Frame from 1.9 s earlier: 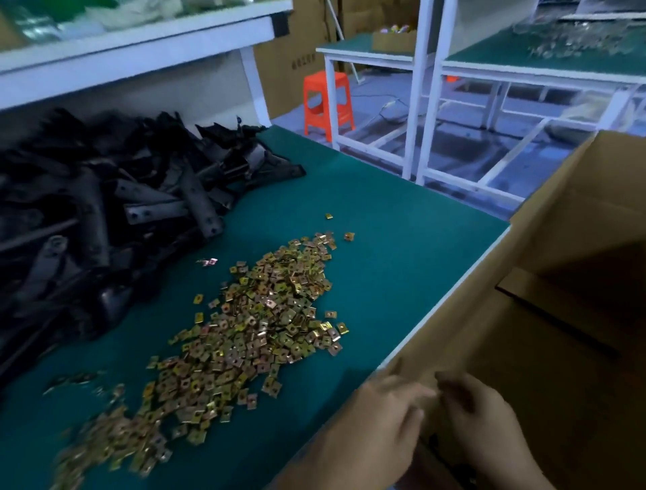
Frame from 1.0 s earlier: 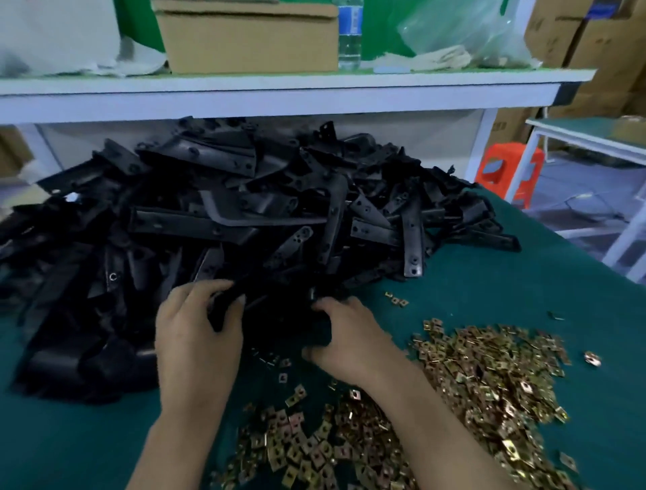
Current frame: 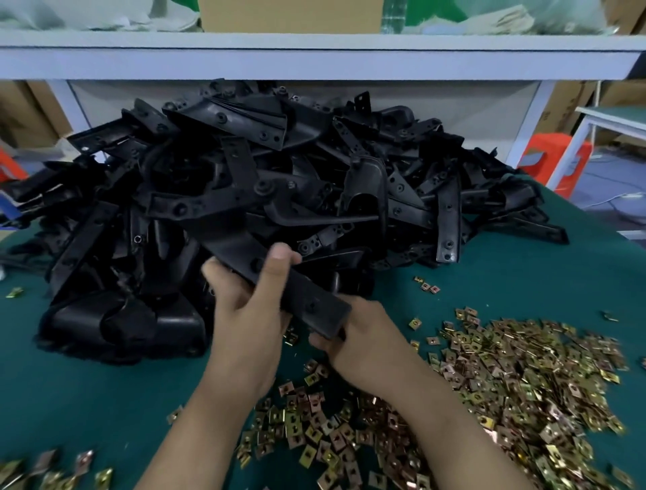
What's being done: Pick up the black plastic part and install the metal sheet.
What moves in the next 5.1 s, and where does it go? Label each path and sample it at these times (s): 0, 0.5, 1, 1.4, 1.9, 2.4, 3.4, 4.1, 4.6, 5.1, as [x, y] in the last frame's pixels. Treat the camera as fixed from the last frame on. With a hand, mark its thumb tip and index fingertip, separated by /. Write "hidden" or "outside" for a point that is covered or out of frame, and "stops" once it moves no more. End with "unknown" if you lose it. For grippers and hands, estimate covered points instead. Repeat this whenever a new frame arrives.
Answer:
black angled plastic part: [247, 253] [293, 304] [281, 324] [282, 328] [280, 331] [275, 324] [244, 334] [261, 345] stops
small brass metal clip: hidden hidden [351, 267] [341, 289] [336, 290] [323, 289] [299, 303] [321, 316] [327, 323] [327, 321]
small brass metal clip: hidden hidden hidden hidden hidden hidden hidden hidden [325, 268] [316, 279]
left hand: [284, 243]/[245, 266] [313, 269]/[322, 273] [313, 272]/[314, 266] [319, 296]/[311, 270] [317, 297]/[311, 273] [316, 291]/[297, 269] [265, 274]/[281, 262] [292, 291]/[306, 276] [302, 295]/[311, 278] [303, 293]/[309, 276]
right hand: [321, 334]/[314, 336] [360, 267]/[352, 254] [356, 270]/[345, 251] [346, 289]/[339, 275] [343, 292]/[333, 279] [326, 294]/[334, 298] [313, 295]/[308, 285] [342, 267]/[335, 273] [333, 276]/[323, 269] [321, 272]/[312, 276]

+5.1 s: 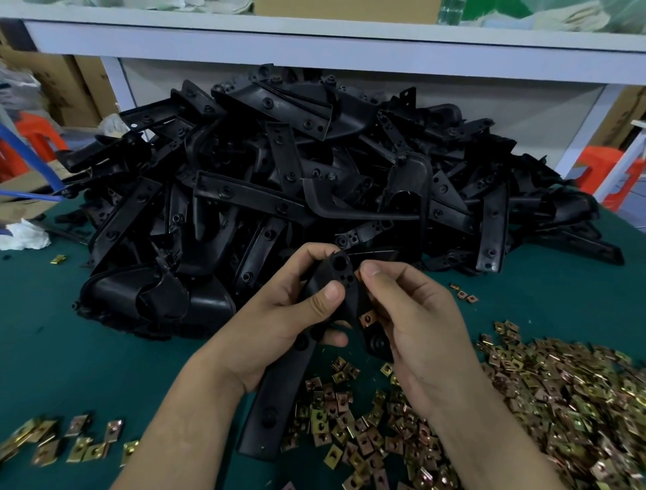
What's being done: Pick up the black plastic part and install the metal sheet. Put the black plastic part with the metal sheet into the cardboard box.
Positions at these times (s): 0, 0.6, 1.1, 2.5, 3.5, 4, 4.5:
black angled plastic part: [303, 338] [308, 343] [310, 348] outside hidden hidden hidden
small brass metal clip: [368, 319] [375, 322] [380, 326] hidden hidden hidden hidden
left hand: [346, 287]/[351, 271] [352, 292]/[354, 271] [358, 294]/[364, 273] outside [587, 373]/outside [312, 285]/[321, 262] [349, 272]/[343, 257]
right hand: [365, 267]/[354, 270] [367, 269]/[368, 293] [379, 275]/[383, 310] unknown

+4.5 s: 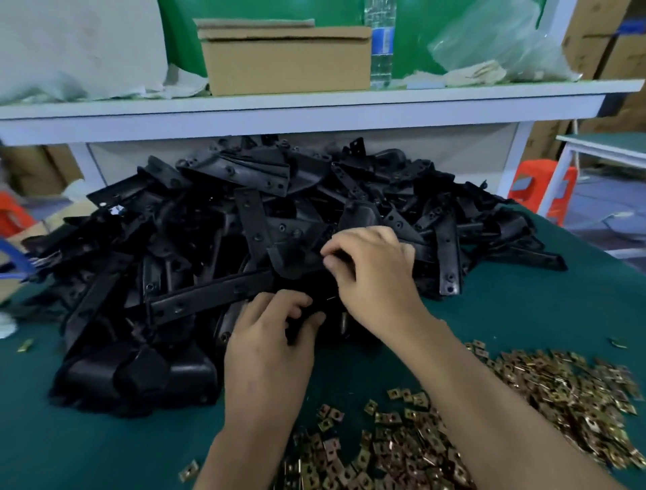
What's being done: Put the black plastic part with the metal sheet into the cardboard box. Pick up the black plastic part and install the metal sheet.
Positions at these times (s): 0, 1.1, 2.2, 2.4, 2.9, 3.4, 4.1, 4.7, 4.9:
black angled plastic part: [301, 260] [343, 358] [321, 390] [320, 387] [325, 397] [326, 396] [323, 395] [326, 388] [324, 384]
small brass metal clip: hidden [424, 361] [375, 318] [384, 315] [368, 323] [365, 324] [363, 325] [358, 326] [351, 325]
left hand: [320, 318]/[313, 305] [357, 325]/[329, 290] [360, 337]/[358, 314] [356, 333]/[353, 313] [352, 329]/[364, 327] [351, 328]/[360, 325] [346, 326]/[359, 323] [349, 319]/[357, 325] [340, 314]/[350, 318]
right hand: [323, 259]/[318, 248] [377, 377]/[371, 369] [385, 319]/[369, 308] [390, 324]/[374, 305] [375, 332]/[366, 312] [372, 333]/[368, 323] [369, 332]/[365, 322] [364, 327]/[352, 319] [358, 325]/[343, 312]

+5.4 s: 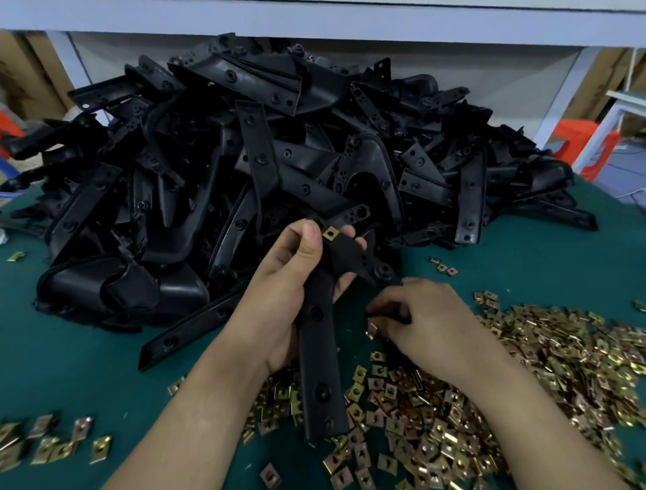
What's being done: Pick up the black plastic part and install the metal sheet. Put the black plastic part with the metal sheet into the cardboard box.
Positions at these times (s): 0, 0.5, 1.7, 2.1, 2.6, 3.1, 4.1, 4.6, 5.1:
black angled plastic part: [318, 308] [314, 316] [315, 312] [316, 312] [313, 307] [322, 304] outside outside hidden
small brass metal clip: [330, 233] [340, 242] [341, 247] [341, 245] [337, 241] [340, 236] hidden hidden hidden
small brass metal clip: [372, 329] [390, 250] [378, 268] [378, 267] [371, 264] [367, 261] hidden hidden hidden
left hand: [313, 222]/[339, 229] [325, 223]/[339, 238] [364, 290]/[348, 246] [363, 288]/[348, 248] [360, 280]/[341, 238] [364, 268]/[346, 236] unknown
right hand: [364, 322]/[361, 314] [396, 266]/[387, 246] [389, 267]/[375, 255] [384, 266]/[373, 256] [383, 261]/[366, 260] [372, 266]/[362, 253] unknown

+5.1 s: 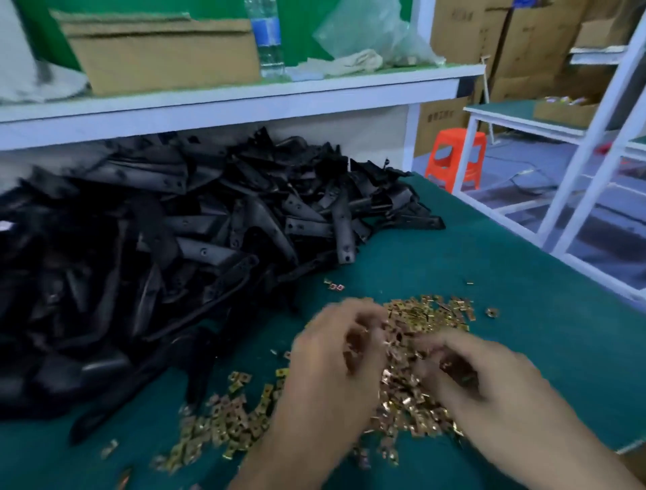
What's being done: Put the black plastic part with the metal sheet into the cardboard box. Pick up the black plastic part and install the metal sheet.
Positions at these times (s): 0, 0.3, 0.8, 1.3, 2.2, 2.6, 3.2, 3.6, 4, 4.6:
black angled plastic part: hidden [230, 275] [229, 265] [248, 229] [153, 312] [169, 315] [174, 316] [178, 316] [182, 314] [170, 318]
small brass metal clip: hidden hidden hidden hidden hidden hidden [251, 291] [240, 296] [237, 296] [221, 292]
left hand: [378, 330]/[390, 318] [227, 302]/[205, 268] [200, 276]/[209, 252] [243, 284]/[259, 263] [195, 287]/[216, 282] [208, 285]/[232, 277] [211, 288]/[234, 279] [214, 291]/[239, 285] [218, 290]/[245, 284] [210, 289]/[234, 287]
right hand: [409, 370]/[401, 353] [267, 299]/[280, 250] [291, 280]/[297, 255] [286, 263]/[298, 281] [284, 341]/[274, 347] [243, 305]/[240, 302] [254, 296]/[243, 281] [247, 297]/[237, 289] [245, 297]/[236, 293] [234, 305]/[229, 291]

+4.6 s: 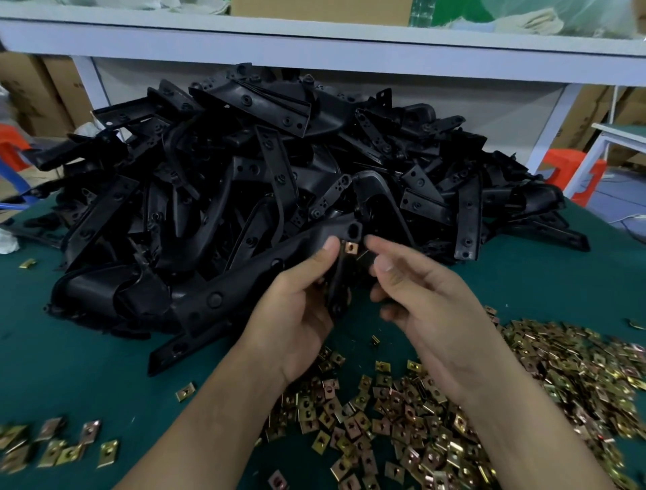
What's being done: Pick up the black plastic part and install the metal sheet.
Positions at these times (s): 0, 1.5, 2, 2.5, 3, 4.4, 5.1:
black angled plastic part: [287, 263] [291, 257] [299, 263] [303, 263] [320, 266] outside hidden
small brass metal clip: [351, 248] [355, 234] [362, 239] [368, 244] [385, 260] outside hidden
small brass metal clip: hidden [362, 275] [367, 281] [367, 288] hidden hidden hidden
left hand: [340, 240]/[368, 245] [338, 230]/[369, 248] [340, 242]/[375, 257] [346, 242]/[379, 257] [365, 256]/[393, 268] [582, 352]/[588, 328] unknown
right hand: [371, 267]/[360, 249] [372, 284]/[359, 272] [377, 284]/[382, 265] [374, 294]/[382, 274] [370, 298]/[382, 274] outside unknown

